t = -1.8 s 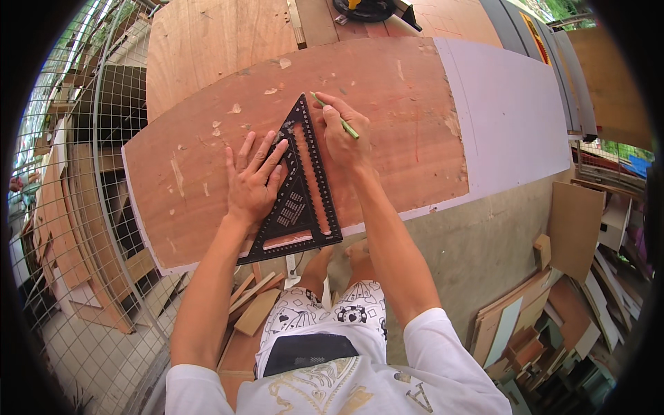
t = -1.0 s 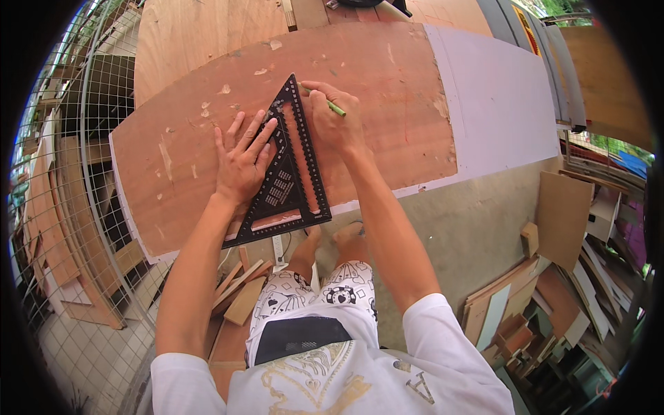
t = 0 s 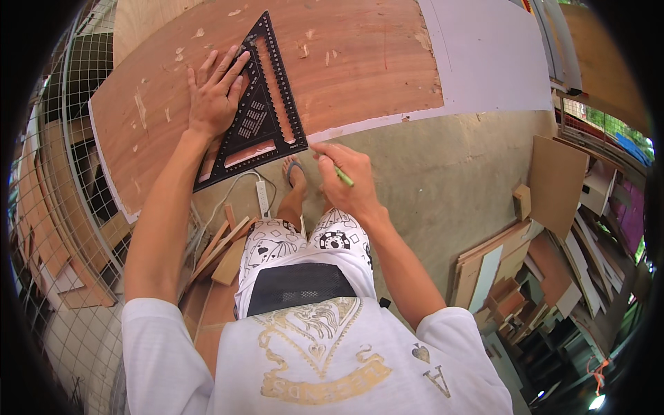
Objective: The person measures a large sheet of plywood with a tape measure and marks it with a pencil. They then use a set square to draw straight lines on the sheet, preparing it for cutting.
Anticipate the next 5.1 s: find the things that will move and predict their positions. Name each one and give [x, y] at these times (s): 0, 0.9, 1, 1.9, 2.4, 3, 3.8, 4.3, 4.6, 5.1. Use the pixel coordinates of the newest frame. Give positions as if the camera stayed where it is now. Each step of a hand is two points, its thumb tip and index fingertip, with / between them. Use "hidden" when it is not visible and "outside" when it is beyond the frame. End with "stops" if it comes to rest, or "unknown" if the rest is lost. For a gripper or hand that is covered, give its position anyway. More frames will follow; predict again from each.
black triangular set square: [256, 114] [256, 117] [257, 114] [184, 79] [200, 38] [223, 36] [222, 33] [224, 33] [223, 32] [224, 46]
green pencil: [335, 169] [333, 159] [320, 149] [319, 86] [271, 83] [291, 104] [298, 102] [294, 98] [295, 98] [359, 33]
left hand: [239, 77]/[249, 53] [245, 77]/[245, 50] [243, 75]/[228, 50] [122, 103]/[123, 75] [175, 9]/[181, 6] outside/[219, 1] outside outside/[217, 1] outside [226, 1]/[217, 2]
right hand: [325, 159]/[315, 147] [323, 154]/[315, 166] [305, 147]/[300, 163] [291, 100]/[312, 69] [273, 86]/[273, 50] [273, 105]/[283, 74] [273, 103]/[282, 73] [277, 101]/[286, 73] [277, 101]/[286, 73] [356, 9]/[332, 29]

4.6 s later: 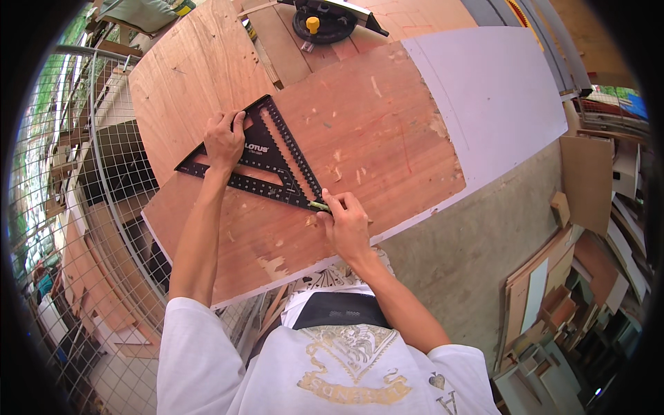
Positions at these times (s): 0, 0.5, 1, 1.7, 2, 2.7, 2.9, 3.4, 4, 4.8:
black triangular set square: [257, 155] [261, 159] [261, 158] [262, 157] [262, 157] [249, 161] [221, 151] [133, 168] [141, 250] [189, 84]
green pencil: [337, 212] [381, 175] [303, 113] [324, 148] [312, 129] [414, 198] [440, 255] [463, 272] [500, 268] [495, 284]
left hand: [242, 112]/[239, 112] [248, 115]/[239, 113] [243, 114]/[243, 112] [245, 113]/[244, 112] [244, 113]/[243, 111] [233, 117]/[232, 117] [191, 118]/[194, 113] [85, 197]/[96, 196] [104, 252]/[108, 249] [189, 102]/[186, 100]
right hand: [323, 215]/[325, 190] [374, 153]/[357, 169] [296, 101]/[283, 102] [317, 137]/[303, 135] [305, 118]/[292, 117] [396, 197]/[385, 204] [433, 249]/[424, 254] [458, 283]/[459, 272] [501, 276]/[500, 271] [495, 289]/[494, 285]

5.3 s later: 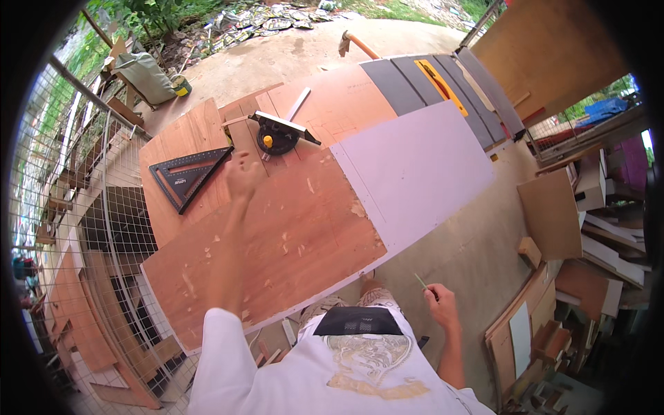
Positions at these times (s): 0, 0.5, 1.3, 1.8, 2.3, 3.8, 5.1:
green pencil: [426, 286] [470, 248] [321, 328] [374, 408] [397, 386] hidden hidden
black miter gauge with yellow knob: [279, 135] [277, 130] outside outside outside outside hidden
left hand: [254, 161]/[245, 152] [269, 132]/[256, 130] outside outside outside unknown
right hand: [430, 291]/[428, 291] [472, 252]/[469, 256] [326, 330]/[336, 323] [377, 414]/[381, 401] [395, 394]/[404, 382] outside unknown

